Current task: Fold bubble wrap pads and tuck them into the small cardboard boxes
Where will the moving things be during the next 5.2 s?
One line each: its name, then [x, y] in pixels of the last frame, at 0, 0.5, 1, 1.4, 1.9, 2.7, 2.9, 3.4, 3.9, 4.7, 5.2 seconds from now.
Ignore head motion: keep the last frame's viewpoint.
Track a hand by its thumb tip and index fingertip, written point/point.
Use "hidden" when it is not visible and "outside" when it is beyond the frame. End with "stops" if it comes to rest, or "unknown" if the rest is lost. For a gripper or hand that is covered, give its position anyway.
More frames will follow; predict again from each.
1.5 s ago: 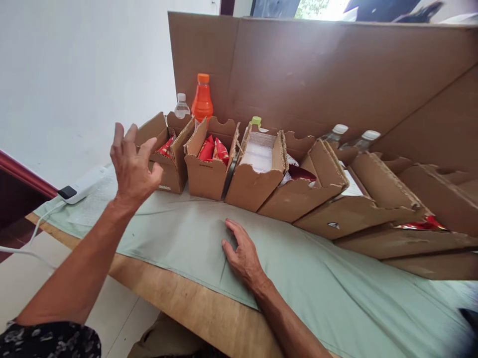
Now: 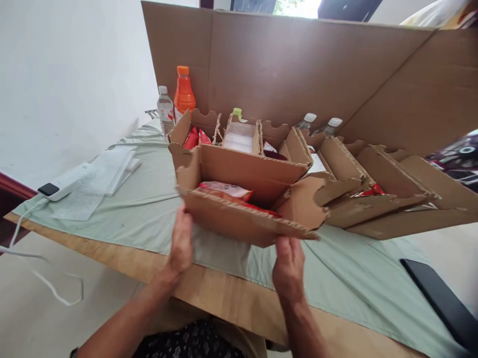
small cardboard box with red and pink snack packets: [245, 201] [264, 199] stops
clear bubble wrap strip: [88, 191] [88, 191] [90, 180] [186, 245] [253, 265] [248, 263] [250, 265] [304, 309] [338, 331] [324, 291] [321, 288]
left hand: [190, 212]/[193, 197] [137, 204]/[138, 194] [91, 207]/[94, 210] [227, 273]/[231, 277] [232, 275]/[239, 273] [194, 241]/[194, 232] [198, 233]/[194, 225] [235, 276]/[248, 274] [335, 305]/[383, 313] [297, 316]/[306, 293] [303, 341]/[321, 321]
right hand: [279, 231]/[272, 219] [274, 240]/[278, 231] [280, 242]/[287, 231] [224, 283]/[231, 245] [320, 267]/[324, 250] [348, 313]/[344, 301] [316, 279]/[320, 267] unknown

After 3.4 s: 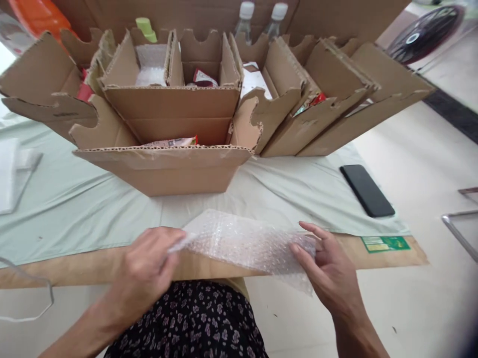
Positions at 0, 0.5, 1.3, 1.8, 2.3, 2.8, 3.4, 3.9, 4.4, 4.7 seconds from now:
clear bubble wrap strip: [246, 244] [279, 247] [272, 217] [269, 216] [262, 218] [256, 225] [254, 229] [249, 243] [239, 257] [227, 245]
left hand: [171, 244]/[185, 236] [269, 232]/[307, 224] [248, 248]/[256, 226] [251, 266]/[264, 246] [242, 245]/[249, 232] [242, 249]/[252, 241] [243, 239]/[248, 231] [248, 262]/[245, 240] [235, 251]/[239, 237] [243, 259]/[232, 234]

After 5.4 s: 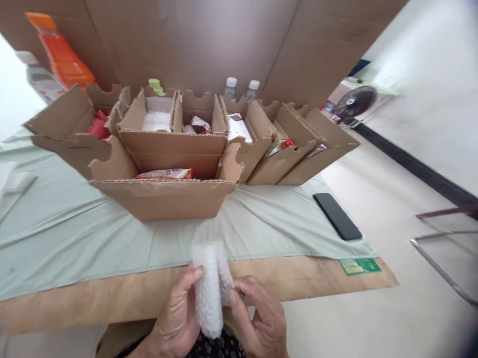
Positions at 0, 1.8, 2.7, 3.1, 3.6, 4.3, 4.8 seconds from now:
small cardboard box with red and pink snack packets: [170, 181] [170, 181] [170, 181] [176, 180] [191, 242] [141, 226] [145, 239]
clear bubble wrap strip: [211, 285] [234, 151] [198, 173] [198, 173] [216, 218] [174, 221] [170, 228]
left hand: [206, 265]/[209, 263] [186, 267]/[191, 257] [165, 263]/[171, 251] [142, 212]/[119, 185] [142, 291]/[140, 262] [96, 235]/[89, 212] [94, 237]/[91, 217]
right hand: [231, 292]/[223, 289] [230, 143]/[226, 139] [221, 154]/[208, 150] [210, 202]/[219, 186] [227, 274]/[236, 284] [193, 287]/[196, 253] unknown

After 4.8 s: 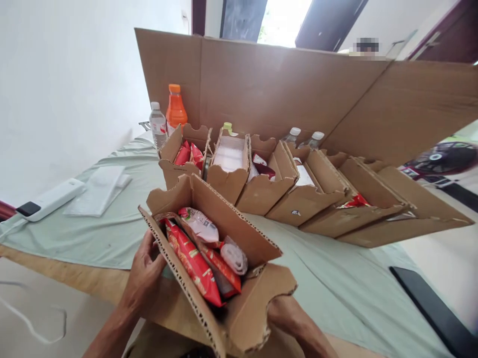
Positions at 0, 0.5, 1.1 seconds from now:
small cardboard box with red and pink snack packets: [213, 261] [126, 177] [139, 158]
clear bubble wrap strip: [235, 257] [147, 183] hidden

